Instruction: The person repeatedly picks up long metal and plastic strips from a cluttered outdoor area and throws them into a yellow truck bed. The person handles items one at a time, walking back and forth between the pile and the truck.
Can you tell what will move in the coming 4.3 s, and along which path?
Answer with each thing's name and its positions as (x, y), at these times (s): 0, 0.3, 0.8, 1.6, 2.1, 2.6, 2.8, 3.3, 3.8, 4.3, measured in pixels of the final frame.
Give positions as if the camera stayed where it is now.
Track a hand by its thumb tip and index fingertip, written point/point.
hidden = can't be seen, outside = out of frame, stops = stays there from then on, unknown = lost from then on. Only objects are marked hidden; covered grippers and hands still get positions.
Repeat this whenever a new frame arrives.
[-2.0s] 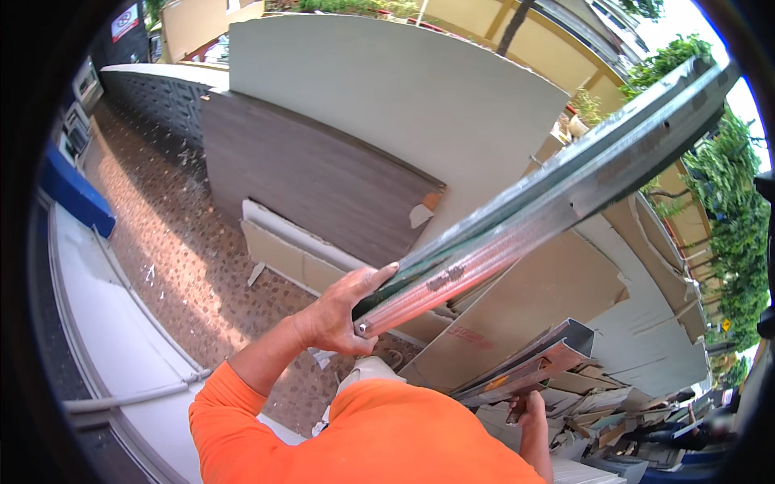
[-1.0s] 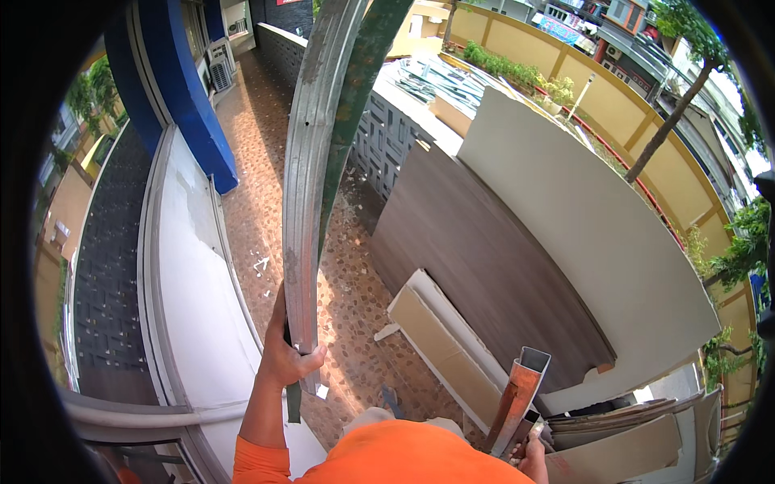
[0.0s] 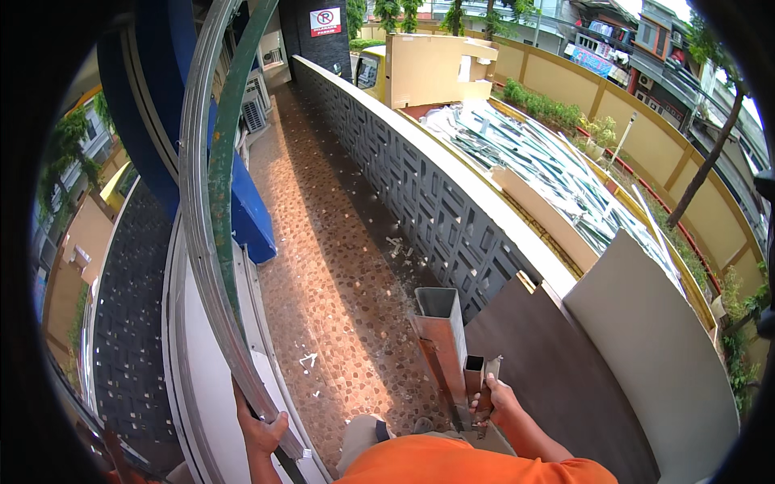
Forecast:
bundle of long silver and green strips: (208, 206) (229, 169) (280, 120) (373, 68) (410, 62) (478, 68) (498, 61) hidden hidden hidden
bundle of rusty rectangular metal tubes: (451, 363) (431, 280) (569, 125) (620, 132) (580, 171) (577, 195) (574, 197) (526, 196) (527, 185) (513, 126)
left hand: (282, 417)/(239, 373) (265, 332)/(239, 296) (277, 231)/(266, 200) (359, 136)/(351, 120) (374, 111)/(375, 92) (421, 92)/(430, 77) (470, 70)/(476, 53) (487, 153)/(495, 159) (497, 168)/(505, 173) (511, 136)/(508, 130)
right hand: (490, 374)/(482, 384) (450, 291)/(446, 293) (518, 84)/(510, 83) (591, 69)/(590, 70) (561, 131)/(562, 130) (550, 161)/(553, 162) (546, 164)/(550, 166) (525, 168)/(530, 170) (519, 150)/(523, 151) (513, 96)/(514, 100)

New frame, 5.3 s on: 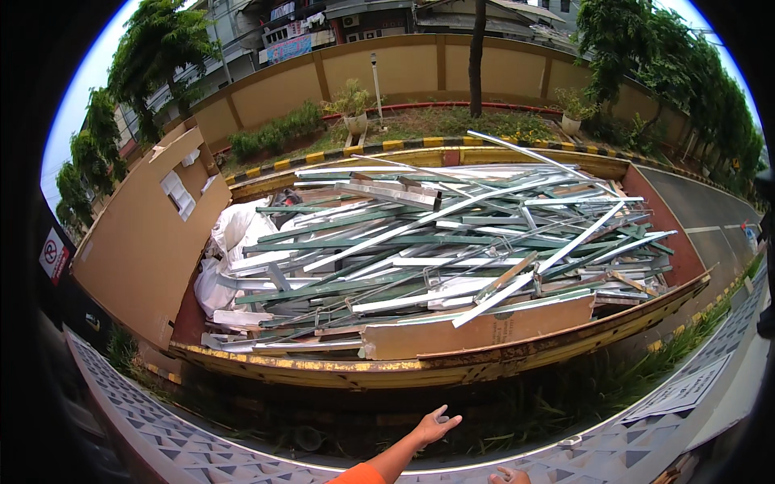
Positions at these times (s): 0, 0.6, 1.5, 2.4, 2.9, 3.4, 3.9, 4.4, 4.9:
left hand: (461, 417)/(444, 409) outside/(400, 477) outside outside outside outside outside outside outside
right hand: (494, 477)/(497, 468) outside outside unknown

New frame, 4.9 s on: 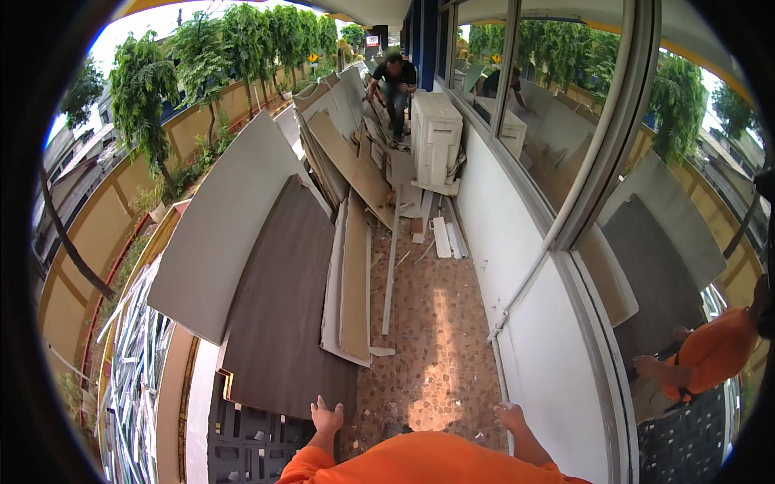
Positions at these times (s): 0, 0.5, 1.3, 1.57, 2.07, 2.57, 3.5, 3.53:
left hand: (342, 406)/(317, 397) (359, 423)/(336, 411) (403, 374)/(383, 372) (397, 386)/(382, 392) (399, 281)/(386, 287) (395, 285)/(380, 293) (443, 247)/(436, 249) (441, 246)/(433, 248)
right hand: (495, 410)/(500, 405) (517, 483)/outside (524, 374)/(527, 377) (507, 324)/(510, 327) (500, 276)/(505, 280) (479, 252)/(485, 257) (462, 254)/(471, 251) (462, 254)/(471, 251)

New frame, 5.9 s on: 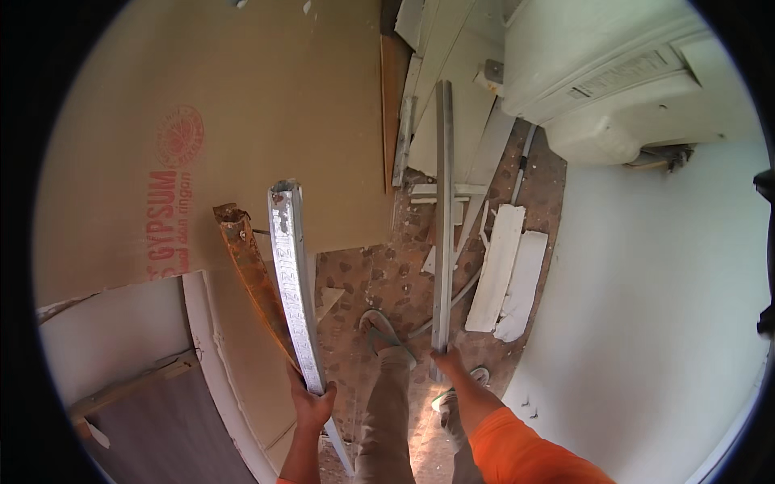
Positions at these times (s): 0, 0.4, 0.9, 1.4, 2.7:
pair of silver and rusty orange metal channels: (288, 309) (311, 326) (325, 317) (334, 318) (314, 313)
long light grey strip: (444, 230) (397, 213) stops
short shiny metal channel: (403, 143) (403, 143) (406, 139) (460, 138) (412, 259)
left hand: (331, 388)/(290, 358) (328, 381)/(293, 352) (334, 379)/(301, 351) stops
right hand: (428, 349)/(441, 346) (445, 231)/(454, 225) (397, 177)/(410, 176) (449, 200)/(462, 187) (404, 288)/(413, 277)

